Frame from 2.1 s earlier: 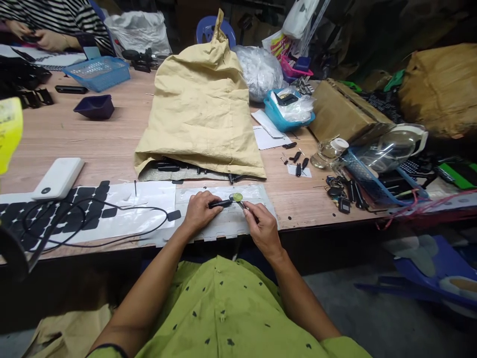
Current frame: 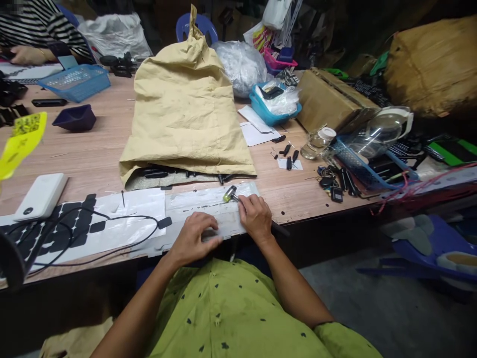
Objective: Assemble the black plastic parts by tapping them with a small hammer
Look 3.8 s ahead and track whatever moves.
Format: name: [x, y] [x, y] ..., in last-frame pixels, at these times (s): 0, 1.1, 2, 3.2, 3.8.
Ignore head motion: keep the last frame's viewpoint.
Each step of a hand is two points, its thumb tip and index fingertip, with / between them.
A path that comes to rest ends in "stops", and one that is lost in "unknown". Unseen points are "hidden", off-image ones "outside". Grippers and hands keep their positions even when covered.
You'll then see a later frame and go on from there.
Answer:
small hammer with yellow-tipped head: [247, 207] [247, 205] [237, 215] [251, 203] [249, 203]
long black plastic part: [211, 233] [210, 205] [211, 206] [214, 238] [220, 180]
left hand: [220, 236]/[217, 232] [210, 208]/[212, 204] [213, 208]/[215, 204] [217, 240]/[217, 237] [223, 183]/[222, 181]
right hand: [241, 202]/[237, 197] [241, 201]/[237, 197] [231, 212]/[222, 206] [245, 199]/[241, 195] [244, 199]/[241, 195]

